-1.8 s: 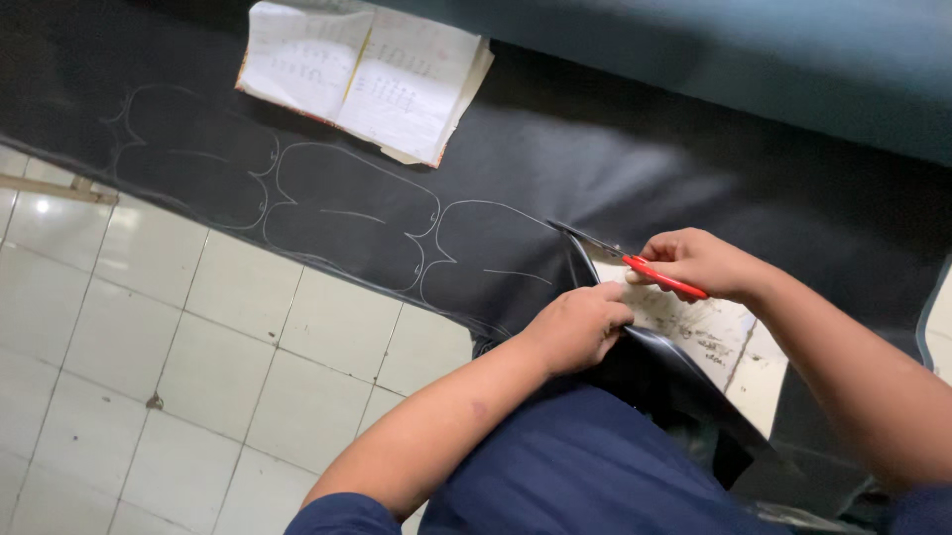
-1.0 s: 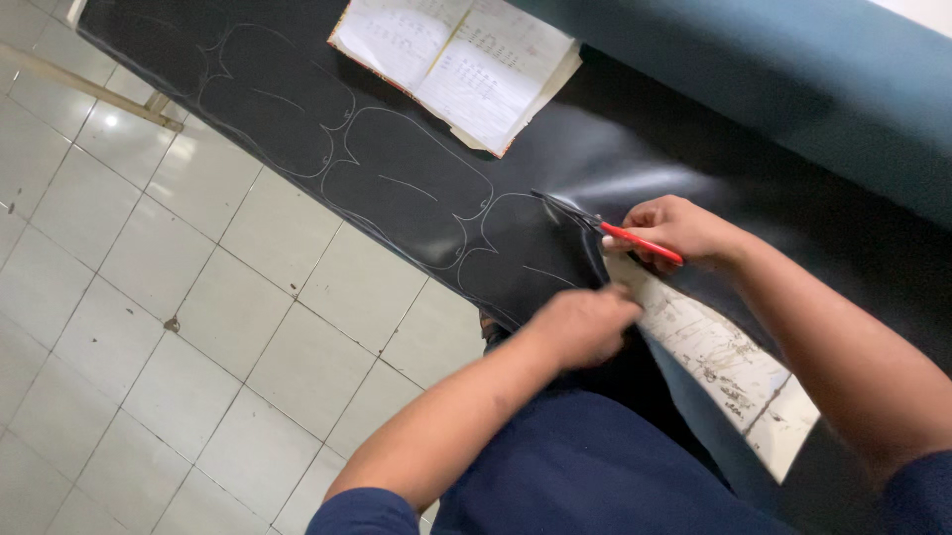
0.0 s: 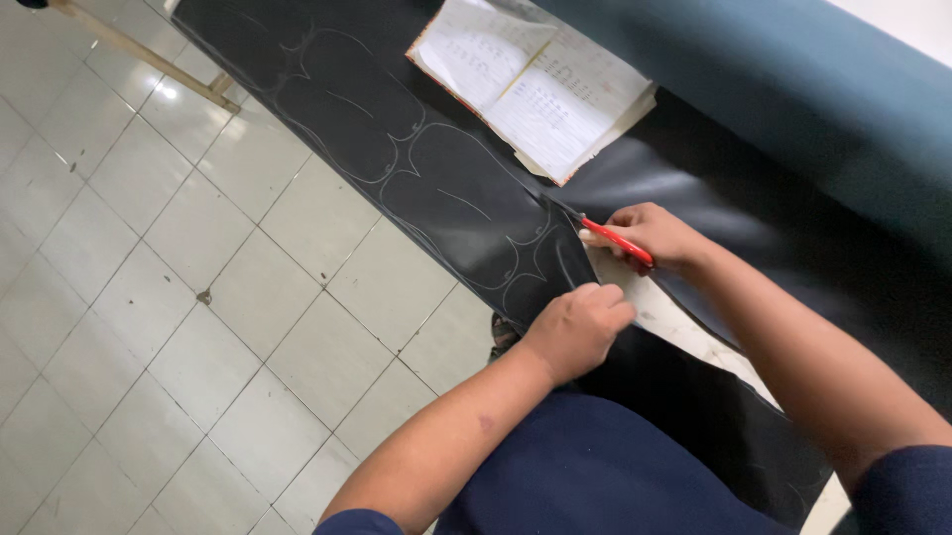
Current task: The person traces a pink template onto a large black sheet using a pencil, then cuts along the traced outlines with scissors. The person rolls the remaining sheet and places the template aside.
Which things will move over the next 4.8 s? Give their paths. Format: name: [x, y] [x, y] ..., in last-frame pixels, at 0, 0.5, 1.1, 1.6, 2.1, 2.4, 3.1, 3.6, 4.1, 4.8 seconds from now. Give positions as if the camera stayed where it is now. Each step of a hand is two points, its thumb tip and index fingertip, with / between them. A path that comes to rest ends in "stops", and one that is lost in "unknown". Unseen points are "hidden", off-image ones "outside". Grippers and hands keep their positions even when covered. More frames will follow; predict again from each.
red-handled scissors: [591, 224] [525, 186] [449, 114] [423, 47] outside outside outside outside outside outside
black sheet with traced outlines: [528, 275] [516, 258] [480, 218] [495, 235] [487, 226] [485, 230] [428, 197] [401, 177] [367, 156] [296, 85]
left hand: [613, 321]/[616, 324] [539, 240]/[541, 236] [520, 245]/[518, 248] [492, 202]/[494, 204] [473, 187]/[477, 189] [466, 197]/[468, 200] [415, 145]/[420, 145] [400, 130]/[399, 134] [369, 107]/[371, 109] [327, 99]/[327, 97]
right hand: [586, 234]/[607, 249] [590, 229]/[598, 245] [553, 220]/[562, 235] [532, 190]/[549, 208] [485, 150]/[505, 172] [450, 130]/[471, 154] [428, 115]/[454, 144] [417, 98]/[430, 122] [397, 84]/[414, 103] [337, 35]/[369, 60]

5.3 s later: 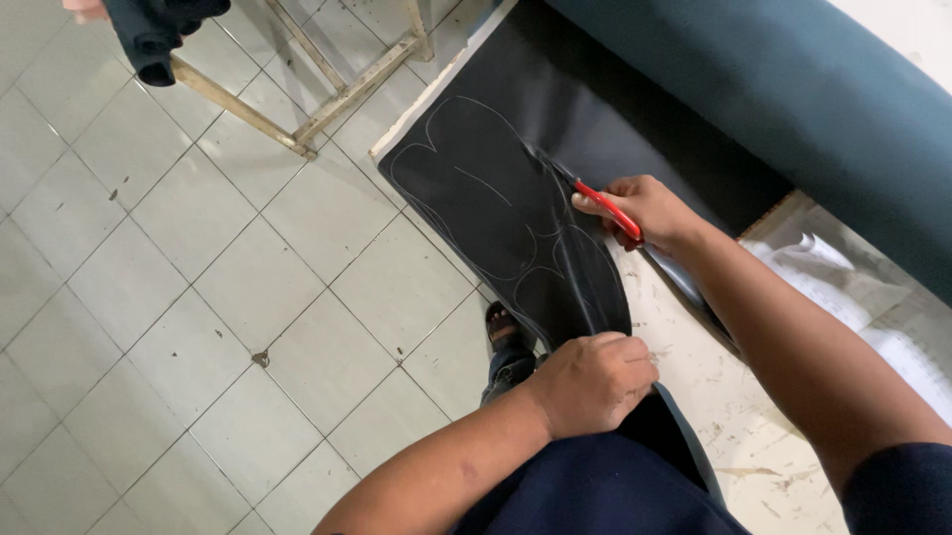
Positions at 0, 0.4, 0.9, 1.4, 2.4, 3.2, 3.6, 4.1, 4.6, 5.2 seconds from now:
red-handled scissors: [585, 189] [565, 168] [544, 137] [496, 95] [579, 150] stops
black sheet with traced outlines: [573, 297] [558, 287] [537, 281] [522, 281] outside outside outside outside outside outside
left hand: [650, 384]/[648, 385] [641, 402]/[636, 396] [614, 416]/[615, 409] [595, 427]/[596, 424] outside unknown
right hand: [577, 197]/[606, 224] [555, 176]/[583, 205] [540, 149]/[563, 170] [489, 107]/[513, 121] outside/[717, 470] outside outside unknown

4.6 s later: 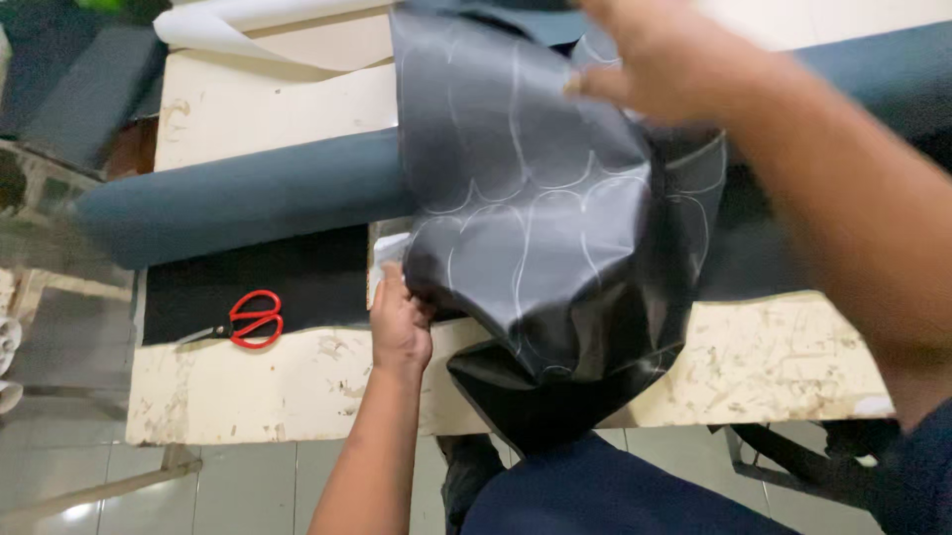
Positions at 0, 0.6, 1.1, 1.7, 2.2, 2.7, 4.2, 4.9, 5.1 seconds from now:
black sheet with traced outlines: [558, 230] [559, 235] [584, 296] [611, 314] [600, 302] [584, 202] [606, 239] [608, 233] [605, 226]
left hand: [387, 263]/[413, 258] [521, 431]/[516, 419] [503, 500]/[514, 483] [557, 446]/[580, 439] [434, 438]/[445, 412] [270, 338]/[257, 284] [559, 399]/[567, 363] [552, 386]/[544, 369] [536, 356]/[534, 341]
right hand: [608, 85]/[590, 13] [597, 459]/[598, 444] outside/[714, 514] outside/[812, 519] [855, 428]/[834, 411] unknown

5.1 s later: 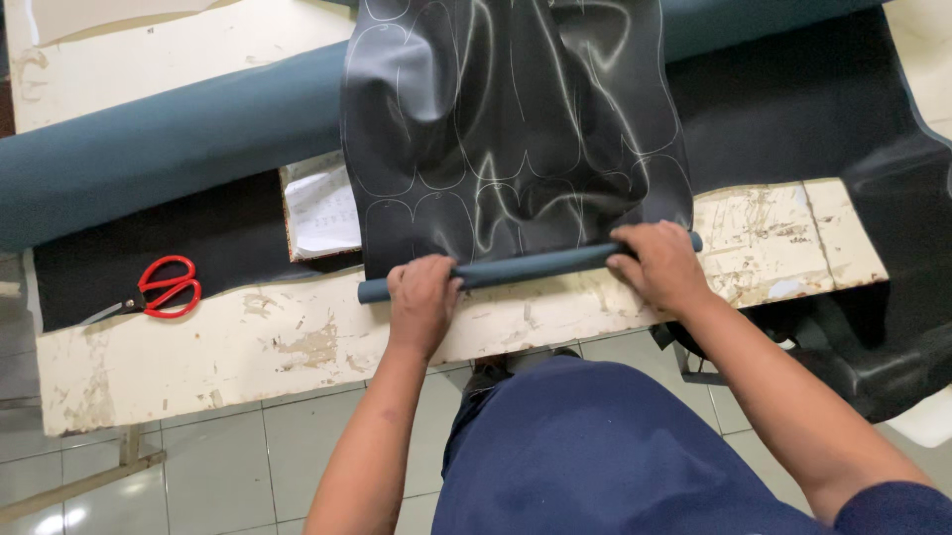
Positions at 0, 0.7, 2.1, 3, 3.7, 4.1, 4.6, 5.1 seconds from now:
black sheet with traced outlines: [513, 141] [456, 28] [514, 189] [500, 168] [493, 113] [488, 108] [486, 82] outside
left hand: [462, 285]/[457, 269] [229, 176]/[255, 154] [478, 376]/[468, 363] [441, 330]/[436, 313] [456, 294]/[448, 267] [444, 258]/[440, 238] [420, 218]/[431, 205] outside
right hand: [606, 263]/[612, 240] [813, 89]/[800, 69] [667, 312]/[663, 294] [597, 306]/[595, 283] [572, 240]/[579, 222] [586, 238]/[578, 212] [618, 187]/[604, 178] [818, 89]/[817, 43]

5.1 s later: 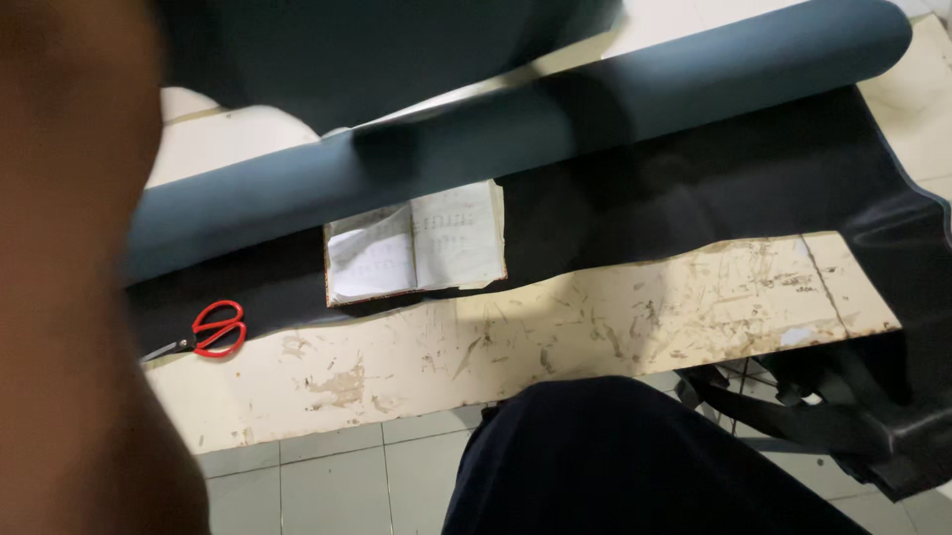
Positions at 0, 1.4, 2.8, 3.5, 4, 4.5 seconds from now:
black sheet with traced outlines: [387, 52] [554, 249] [552, 230] [538, 189] [468, 89] [603, 178]
left hand: [188, 5]/[180, 7] [513, 434]/[509, 409] [505, 385]/[493, 362] [472, 330]/[481, 310] unknown
right hand: [781, 150]/[772, 116] [671, 378]/[672, 356] [669, 342]/[669, 316] [651, 301]/[640, 273] [744, 125]/[715, 104] unknown

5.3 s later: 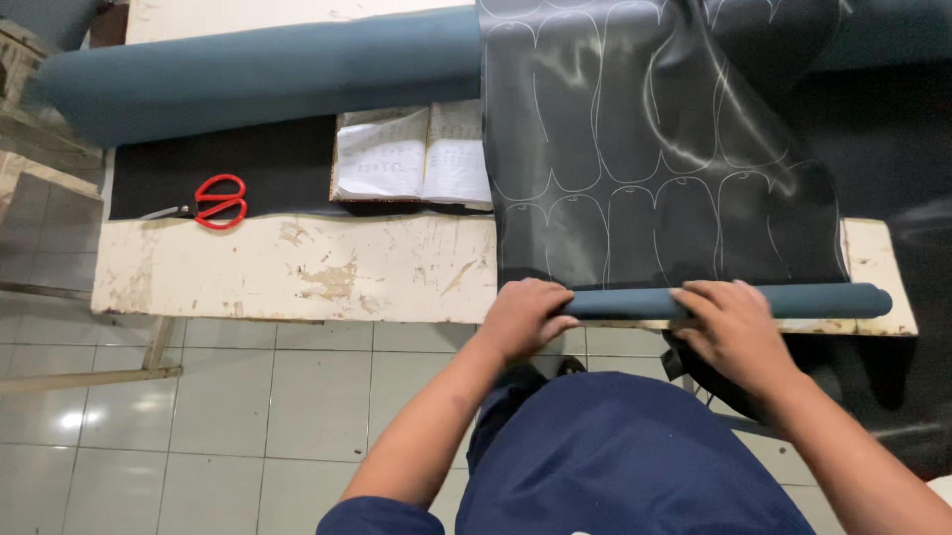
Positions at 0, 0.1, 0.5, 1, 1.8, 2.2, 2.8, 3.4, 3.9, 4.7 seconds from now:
black sheet with traced outlines: [662, 163] [664, 165] [666, 143] [609, 63] [609, 63] [603, 85] [652, 140] [651, 142] [656, 150] [656, 150]
large blue-backed roll of black material: [469, 53] [469, 53] [469, 53] outside outside [438, 12] [468, 27] stops
thin yellow pencil: [425, 160] [425, 160] [425, 160] [425, 160] [528, 123] [579, 103] [644, 96] [625, 119] hidden hidden
left hand: [563, 315]/[564, 290] [547, 284]/[538, 260] [419, 122]/[403, 74] [424, 1]/outside [414, 22]/outside [409, 67]/[402, 32] [491, 229]/[493, 198] [482, 217]/[473, 218] [440, 202]/[436, 200] [374, 215]/[345, 200]
right hand: [692, 332]/[685, 293] [680, 326]/[666, 295] [680, 324]/[670, 291] [458, 181]/[437, 158] [460, 191]/[458, 181] [510, 138]/[507, 109] [579, 132]/[562, 106] [560, 144]/[552, 127] [526, 172]/[535, 161] [513, 223]/[494, 199]

